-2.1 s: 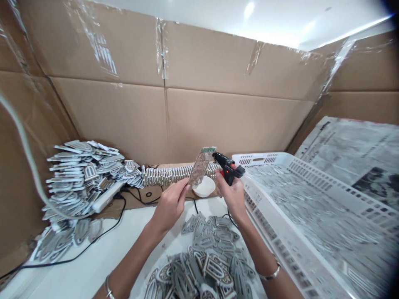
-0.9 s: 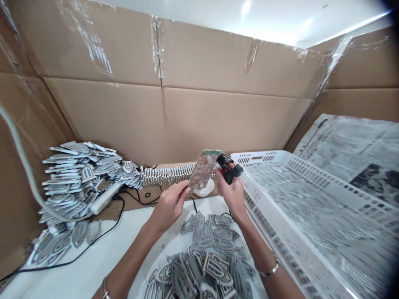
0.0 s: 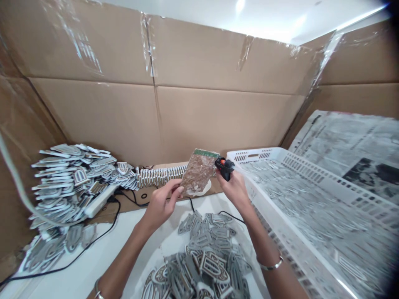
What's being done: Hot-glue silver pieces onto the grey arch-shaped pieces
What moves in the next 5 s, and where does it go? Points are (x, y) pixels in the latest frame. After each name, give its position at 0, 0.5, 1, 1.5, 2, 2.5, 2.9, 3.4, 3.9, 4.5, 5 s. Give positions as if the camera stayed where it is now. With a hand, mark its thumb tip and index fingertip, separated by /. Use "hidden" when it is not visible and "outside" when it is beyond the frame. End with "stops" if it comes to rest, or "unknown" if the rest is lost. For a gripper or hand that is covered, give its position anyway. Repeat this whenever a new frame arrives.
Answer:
black hot glue gun: (224, 166) (232, 157) (224, 159) (222, 161) (223, 169) (198, 185) (194, 186) stops
cardboard scrap with green edge: (198, 172) (186, 161) (166, 150) (174, 153) (176, 181) (174, 182) (171, 183) (174, 184) (176, 185) stops
left hand: (181, 189)/(184, 185) (171, 180)/(171, 177) (165, 173)/(161, 173) (164, 172)/(161, 171) (167, 176)/(169, 176) (171, 182)/(173, 180) (172, 182)/(174, 182) (174, 183)/(176, 184) (176, 185)/(178, 187) stops
right hand: (217, 170)/(219, 176) (224, 167)/(223, 167) (215, 170)/(215, 170) (213, 169)/(214, 170) (218, 176)/(216, 172) (201, 189)/(198, 184) (200, 192)/(195, 187) (201, 195)/(195, 190) (204, 196)/(198, 192) stops

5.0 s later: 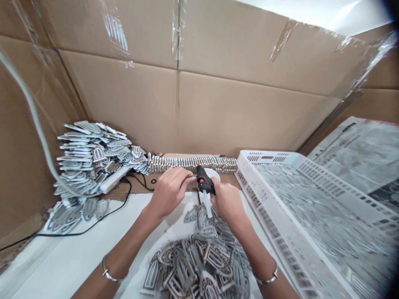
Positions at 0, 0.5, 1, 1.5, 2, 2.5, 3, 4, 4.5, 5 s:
black hot glue gun: (204, 180) (230, 165) (215, 174) (210, 175) (208, 174) (206, 182) (208, 172) (208, 170) (208, 170) (205, 174)
cardboard scrap with green edge: (192, 177) (199, 183) (190, 190) (190, 200) (189, 200) (187, 202) (191, 208) (190, 204) (185, 203) (183, 204)
left hand: (193, 177)/(193, 180) (199, 182)/(198, 184) (190, 176)/(190, 177) (191, 174)/(185, 172) (189, 171)/(177, 166) (188, 174)/(174, 170) (189, 174)/(174, 172) (193, 180)/(188, 178) (190, 176)/(186, 174) (189, 178)/(186, 177)
right hand: (216, 192)/(211, 188) (222, 173)/(222, 178) (209, 182)/(209, 184) (206, 186)/(204, 183) (203, 188)/(200, 185) (207, 195)/(204, 194) (204, 185)/(203, 183) (204, 186)/(203, 189) (202, 187)/(201, 186) (202, 192)/(202, 192)

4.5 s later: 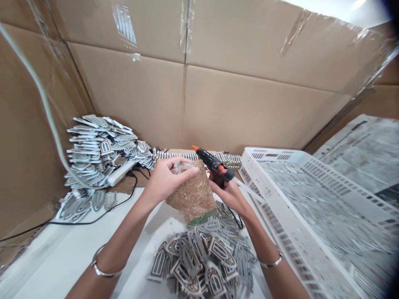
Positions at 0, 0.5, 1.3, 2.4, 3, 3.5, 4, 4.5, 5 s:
cardboard scrap with green edge: (193, 195) (191, 197) (190, 197) (191, 196) (194, 196) (192, 193) (192, 191) (191, 187) (189, 184)
left hand: (198, 169)/(194, 167) (197, 171)/(194, 171) (199, 173)/(194, 174) (200, 175)/(198, 176) (202, 176)/(201, 176) (199, 172)/(195, 171) (197, 170)/(194, 169) (195, 167)/(192, 166) (194, 167)/(191, 166)
right hand: (208, 181)/(207, 181) (208, 186)/(208, 186) (206, 185)/(208, 184) (206, 184)/(206, 182) (207, 182)/(207, 181) (210, 179)/(206, 172) (208, 182)/(211, 185) (208, 182)/(209, 184) (209, 182)/(208, 179)

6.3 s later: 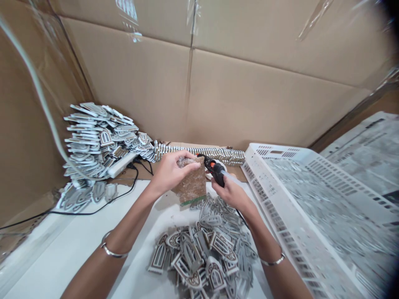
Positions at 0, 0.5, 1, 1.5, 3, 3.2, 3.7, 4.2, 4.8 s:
black hot glue gun: (214, 169) (214, 169) (222, 164) (235, 154) hidden (256, 144) stops
cardboard scrap with green edge: (191, 182) (192, 182) (199, 182) (189, 173) (180, 162) (180, 162) (180, 157) (173, 149) (185, 142)
left hand: (200, 164)/(198, 163) (201, 164)/(198, 163) (204, 163)/(200, 163) (191, 154)/(187, 152) (180, 145)/(177, 143) (181, 146)/(177, 144) (172, 137)/(168, 136) (153, 130)/(152, 130) (102, 114)/(88, 115)
right hand: (214, 182)/(210, 179) (214, 182)/(212, 180) (223, 175)/(218, 169) (227, 171)/(220, 165) unknown

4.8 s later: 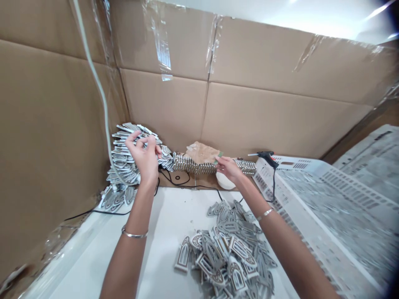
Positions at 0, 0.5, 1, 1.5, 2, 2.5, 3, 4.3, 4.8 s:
cardboard scrap with green edge: (203, 154) (175, 162) (168, 180) stops
grey arch-shaped piece: hidden hidden hidden hidden hidden hidden (221, 212) (169, 208) (168, 206)
grey arch-shaped piece: hidden hidden hidden hidden hidden hidden (245, 214) (181, 211) (177, 207)
left hand: (153, 133)/(141, 134) (125, 136)/(117, 135) (127, 136)/(120, 136) (129, 136)/(124, 136) (148, 139)/(137, 134) (221, 210)/(221, 208) (218, 217)/(213, 210) (167, 213)/(170, 210) (165, 210)/(168, 207)
right hand: (215, 157)/(217, 160) (186, 158)/(188, 159) (179, 174)/(182, 175) (181, 179)/(184, 179) (206, 173)/(206, 172) (243, 204)/(244, 207) (246, 214)/(246, 214) (185, 214)/(180, 210) (184, 213)/(174, 212)

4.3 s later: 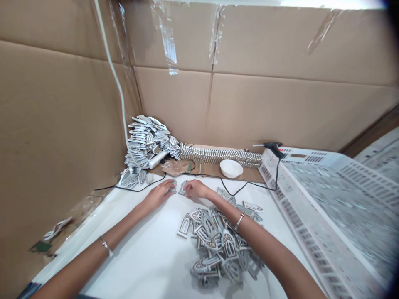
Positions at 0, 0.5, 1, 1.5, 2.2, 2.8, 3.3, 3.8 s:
grey arch-shaped piece: hidden hidden hidden hidden hidden (207, 194) (195, 192) (185, 185)
grey arch-shaped piece: hidden hidden hidden hidden hidden (217, 192) (208, 194) (195, 188)
left hand: (173, 193)/(175, 190) (171, 190)/(174, 188) (169, 191)/(172, 189) (172, 195)/(174, 189) (211, 199)/(210, 198) (203, 195)/(207, 190) (195, 199)/(195, 195) (183, 194)/(185, 192)
right hand: (188, 195)/(185, 192) (188, 194)/(179, 193) (186, 196)/(178, 194) (211, 184)/(202, 184) (224, 194)/(219, 192) (222, 191)/(220, 194) (209, 194)/(215, 200) (196, 188)/(201, 197)

